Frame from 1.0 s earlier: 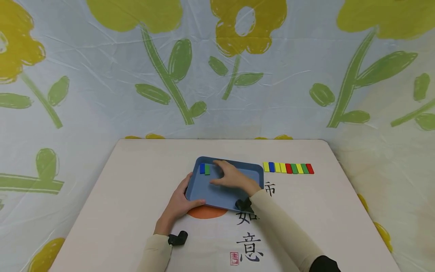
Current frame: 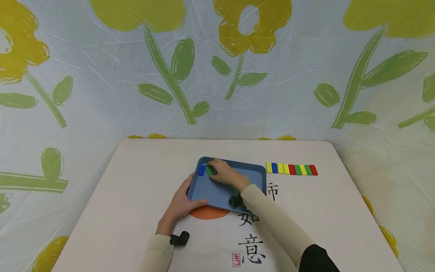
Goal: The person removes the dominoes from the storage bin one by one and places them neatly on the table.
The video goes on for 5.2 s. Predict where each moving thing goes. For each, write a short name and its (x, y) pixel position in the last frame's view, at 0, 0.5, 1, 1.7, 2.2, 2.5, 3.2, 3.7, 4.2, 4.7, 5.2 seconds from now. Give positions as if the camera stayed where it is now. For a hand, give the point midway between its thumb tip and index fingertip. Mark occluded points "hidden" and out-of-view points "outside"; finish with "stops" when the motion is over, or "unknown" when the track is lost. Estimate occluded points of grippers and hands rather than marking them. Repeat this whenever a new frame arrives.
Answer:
green domino: (209, 170) (211, 170) (222, 167) (248, 161) (269, 160) (284, 162) (307, 166) (315, 168) (319, 169) stops
right hand: (208, 171) (209, 171) (220, 168) (248, 161) (269, 161) (285, 162) (307, 167) (315, 168) (321, 168) (321, 169) (313, 158)

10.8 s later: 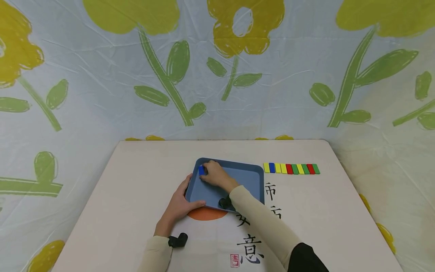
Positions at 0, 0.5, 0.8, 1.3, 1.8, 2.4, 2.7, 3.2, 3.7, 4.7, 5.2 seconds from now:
blue domino: (201, 171) (203, 170) (204, 170) (209, 166) (219, 160) (239, 158) (249, 158) (264, 158) (280, 161) (313, 164) (321, 166)
right hand: (201, 172) (202, 171) (203, 171) (209, 168) (219, 161) (239, 160) (249, 159) (265, 158) (281, 161) (314, 165) (323, 168)

